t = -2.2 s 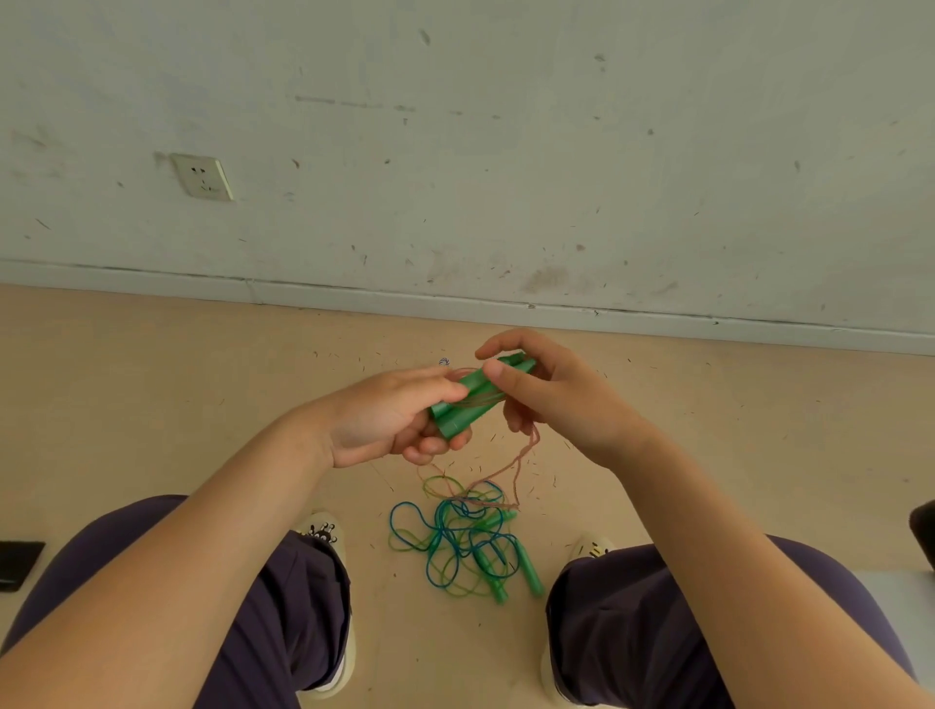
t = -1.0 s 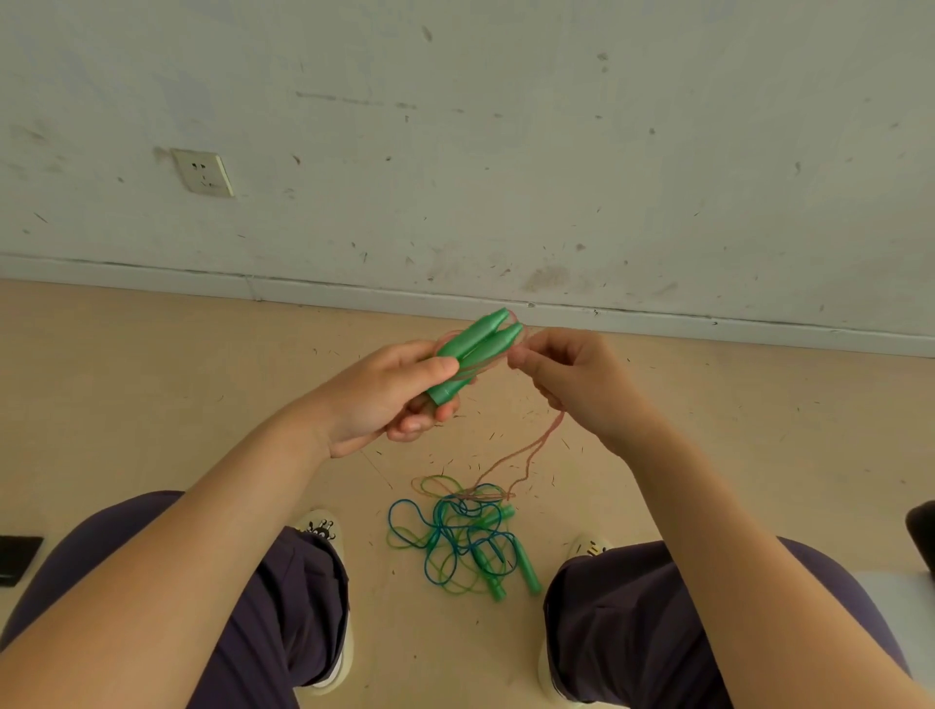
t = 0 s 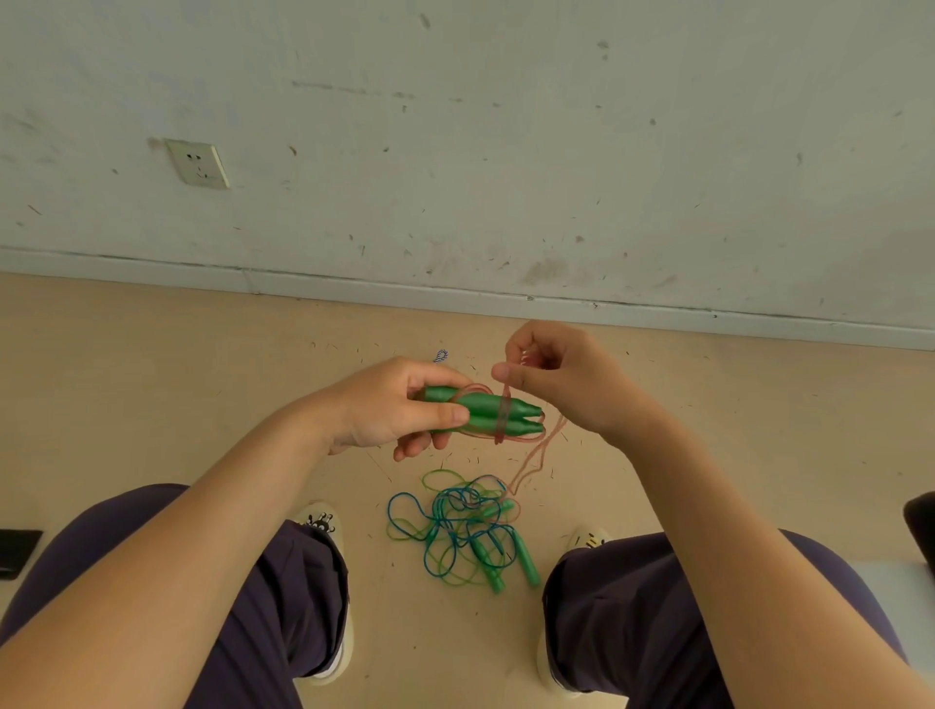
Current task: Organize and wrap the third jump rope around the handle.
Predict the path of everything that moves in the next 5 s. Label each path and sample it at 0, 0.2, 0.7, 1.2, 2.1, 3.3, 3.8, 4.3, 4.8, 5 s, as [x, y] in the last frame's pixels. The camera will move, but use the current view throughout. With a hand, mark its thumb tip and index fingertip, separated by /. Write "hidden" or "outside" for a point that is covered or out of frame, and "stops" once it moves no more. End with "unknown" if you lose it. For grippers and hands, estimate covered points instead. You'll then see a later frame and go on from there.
pink jump rope with green handles: [489, 414] [484, 403] [464, 329] [469, 331] [448, 344] [482, 402] [468, 336] [451, 321] [488, 405] [487, 406]
left hand: [465, 412]/[489, 400] [462, 400]/[485, 382] [444, 339]/[462, 321] [445, 334]/[465, 324] [432, 342]/[437, 326] [463, 396]/[481, 388] [447, 339]/[466, 327] [434, 324]/[441, 316] [473, 397]/[487, 390] [471, 399]/[486, 389]
right hand: [492, 368]/[509, 369] [489, 356]/[493, 374] [454, 403]/[459, 374] [505, 335]/[490, 352] [470, 364]/[474, 393] [486, 361]/[504, 364] [466, 355]/[465, 339] [469, 358]/[466, 397] [487, 350]/[502, 375] [481, 360]/[504, 359]

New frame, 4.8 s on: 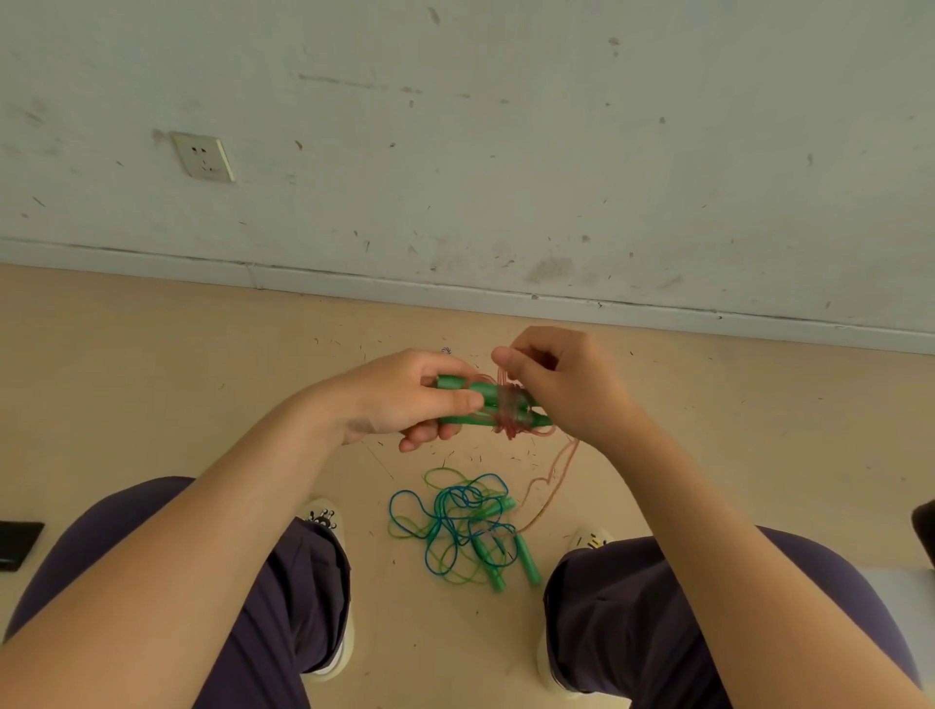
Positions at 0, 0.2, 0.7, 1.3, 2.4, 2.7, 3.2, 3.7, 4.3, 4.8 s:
pink jump rope with green handles: [495, 405] [494, 405] [490, 345] [450, 316] [482, 371] [486, 330] [461, 329] [487, 396] [489, 399] [481, 370]
left hand: [479, 396]/[494, 390] [477, 398]/[493, 389] [469, 350]/[489, 334] [432, 321]/[436, 317] [470, 364]/[484, 360] [465, 340]/[481, 332] [444, 333]/[447, 331] [475, 389]/[481, 392] [474, 398]/[489, 385] [468, 374]/[478, 370]
right hand: [495, 349]/[509, 375] [489, 359]/[511, 358] [478, 369]/[485, 339] [466, 366]/[466, 405] [488, 354]/[487, 345] [487, 352]/[470, 341] [474, 357]/[477, 394] [485, 358]/[504, 372] [478, 357]/[477, 365] [475, 364]/[470, 343]

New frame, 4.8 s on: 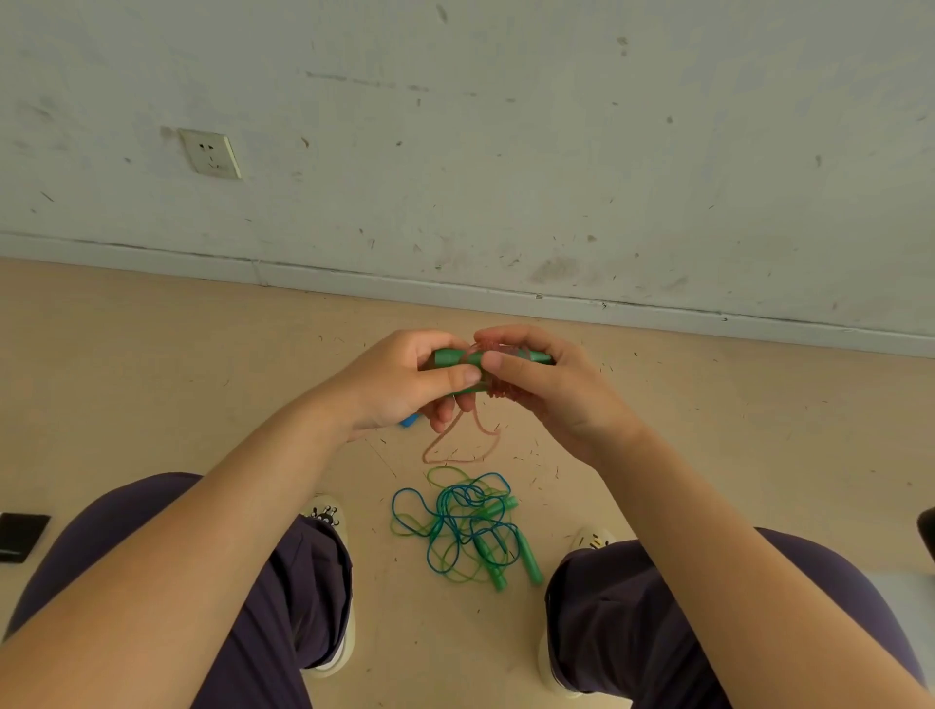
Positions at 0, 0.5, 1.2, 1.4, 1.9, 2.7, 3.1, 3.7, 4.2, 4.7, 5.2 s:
pink jump rope with green handles: [486, 368] [481, 337] [474, 313] [470, 310] [489, 398] [485, 399] [443, 338] [446, 342] [485, 434] [491, 419] [490, 374]
left hand: [473, 372]/[484, 368] [465, 359]/[467, 377] [460, 330]/[461, 358] [460, 328]/[460, 357] [477, 407]/[462, 426] [496, 373]/[486, 399] [443, 318]/[452, 340] [445, 324]/[444, 346] [505, 421]/[495, 422] [500, 420]/[509, 401] [489, 374]/[509, 333]
right hand: [481, 362]/[476, 341] [478, 367]/[460, 355] [501, 344]/[492, 371] [499, 343]/[494, 374] [499, 357]/[524, 383] [509, 334]/[527, 362] [532, 328]/[542, 359] [501, 335]/[509, 360] [472, 379]/[484, 389] [472, 377]/[506, 377] [511, 323]/[496, 361]

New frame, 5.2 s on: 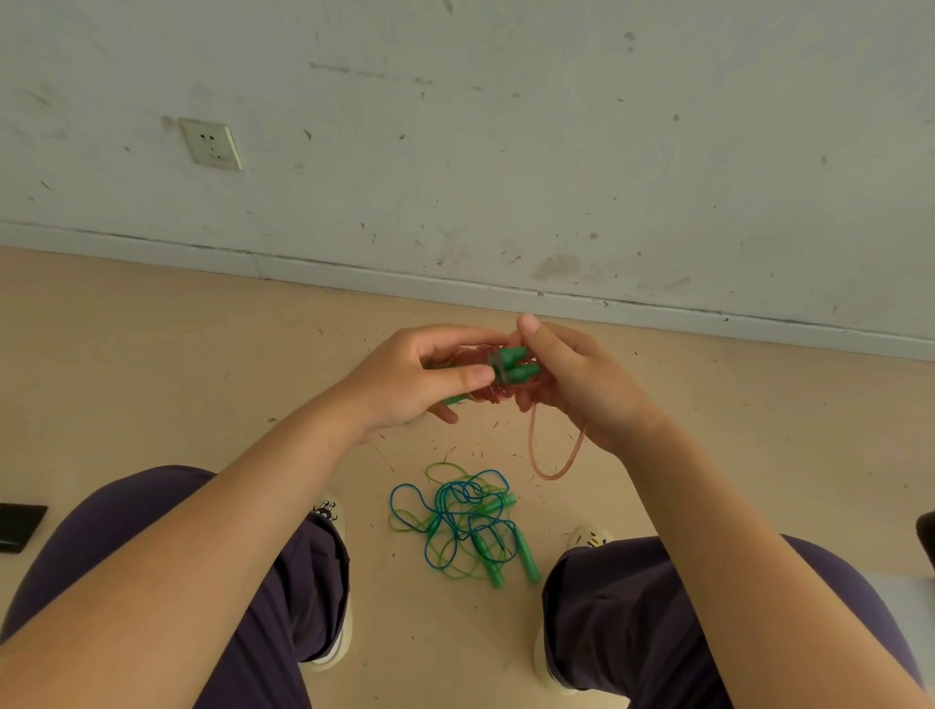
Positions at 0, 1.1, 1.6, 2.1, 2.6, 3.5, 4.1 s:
pink jump rope with green handles: [492, 371] [472, 407] [470, 428] [473, 427] [470, 434] [460, 409] [462, 393]
left hand: [491, 371]/[512, 331] [494, 392]/[494, 378] [499, 418]/[498, 399] [486, 425]/[497, 407] [486, 430]/[496, 415] [485, 392]/[485, 395] [490, 376]/[488, 377]
right hand: [514, 321]/[498, 358] [487, 372]/[515, 402] [466, 390]/[511, 404] [489, 394]/[485, 373] [495, 398]/[504, 393] [508, 397]/[507, 389] [497, 376]/[503, 374]

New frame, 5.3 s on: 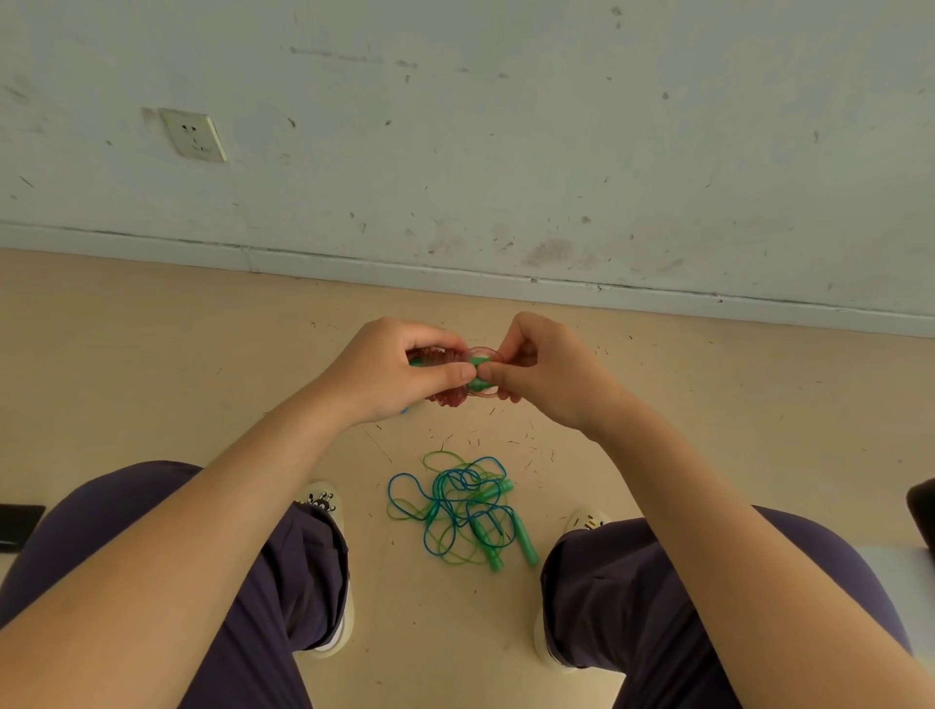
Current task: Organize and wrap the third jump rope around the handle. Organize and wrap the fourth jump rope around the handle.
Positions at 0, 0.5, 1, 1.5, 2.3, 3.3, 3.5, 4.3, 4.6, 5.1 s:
pink jump rope with green handles: [456, 374] [455, 371] [456, 377] [456, 371] [449, 379] [456, 408] [456, 405] [443, 337] [443, 414] [445, 414]
left hand: [472, 370]/[477, 351] [472, 368]/[475, 344] [476, 380]/[479, 355] [477, 359]/[478, 340] [468, 368]/[463, 360] [492, 395]/[494, 390] [498, 399]/[491, 402] [437, 336]/[423, 336] [434, 410]/[420, 413] [433, 409]/[414, 411]
right hand: [480, 369]/[504, 364] [487, 367]/[474, 359] [490, 365]/[498, 346] [500, 333]/[496, 319] [507, 342]/[505, 349] [494, 332]/[514, 348] [505, 324]/[529, 335] [498, 308]/[512, 321] [479, 381]/[486, 388] [472, 394]/[495, 386]

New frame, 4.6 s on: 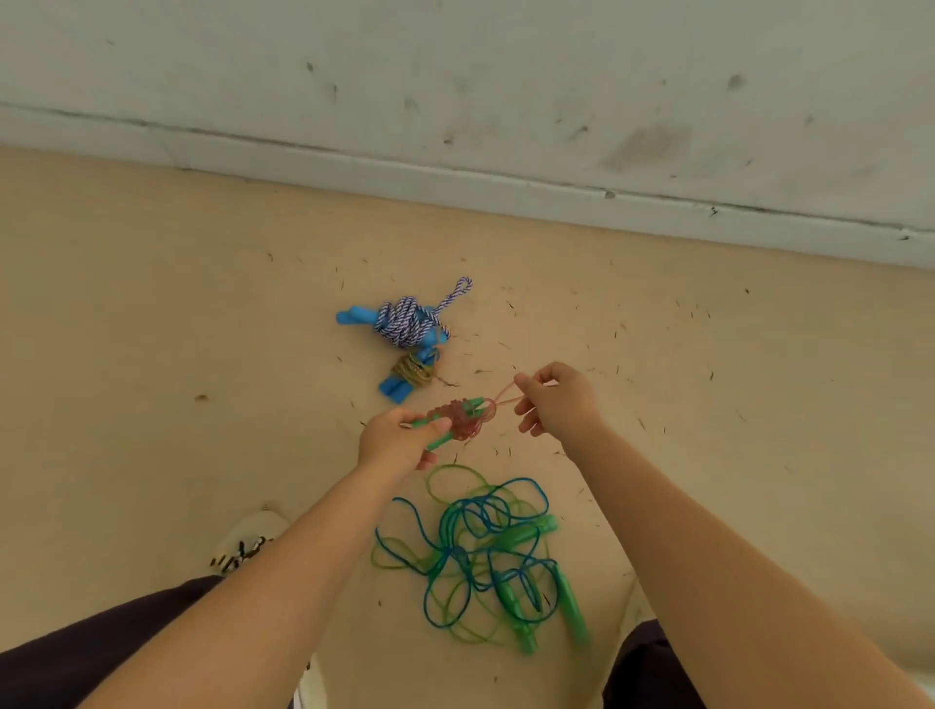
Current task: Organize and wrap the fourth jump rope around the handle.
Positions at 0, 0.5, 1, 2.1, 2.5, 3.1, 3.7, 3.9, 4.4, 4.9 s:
left hand: [445, 417]/[424, 416] [444, 407]/[416, 404] [472, 511]/[463, 502] unknown
right hand: [519, 377]/[531, 389] [506, 392]/[541, 372] [514, 505]/[529, 519] unknown

